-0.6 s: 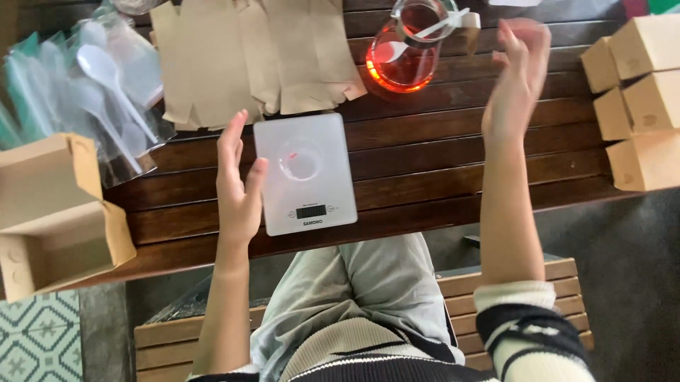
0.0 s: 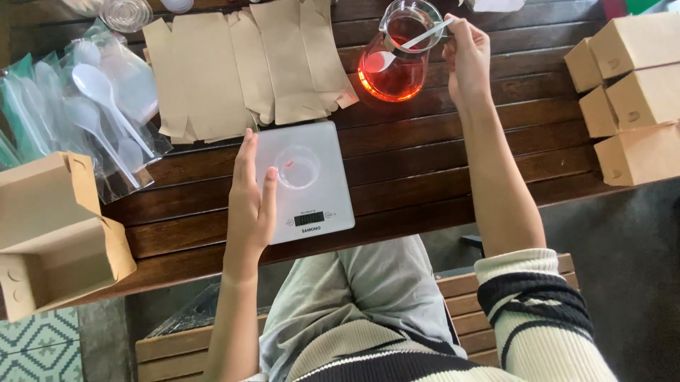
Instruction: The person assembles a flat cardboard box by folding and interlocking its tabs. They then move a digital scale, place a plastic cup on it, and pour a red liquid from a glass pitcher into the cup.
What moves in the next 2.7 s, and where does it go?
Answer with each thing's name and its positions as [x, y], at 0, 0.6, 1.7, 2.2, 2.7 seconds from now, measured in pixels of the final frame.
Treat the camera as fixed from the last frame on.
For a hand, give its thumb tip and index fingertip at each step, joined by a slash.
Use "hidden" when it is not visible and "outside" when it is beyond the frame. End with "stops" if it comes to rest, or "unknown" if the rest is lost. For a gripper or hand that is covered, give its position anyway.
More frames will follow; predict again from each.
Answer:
glass pitcher of red liquid: [398, 57] [392, 138] [386, 150] stops
small clear plastic cup: [296, 168] [296, 168] [296, 168] [327, 159] [330, 160]
white plastic spoon: [405, 46] [400, 130] [397, 145] [400, 143] hidden
left hand: [270, 169]/[253, 134] [272, 170]/[256, 135] [325, 198]/[313, 141] [327, 198]/[338, 137] [327, 196]/[336, 130]
right hand: [449, 19]/[447, 37] [439, 100]/[438, 119] [429, 132]/[433, 100] [428, 136]/[417, 119] [416, 132]/[404, 128]

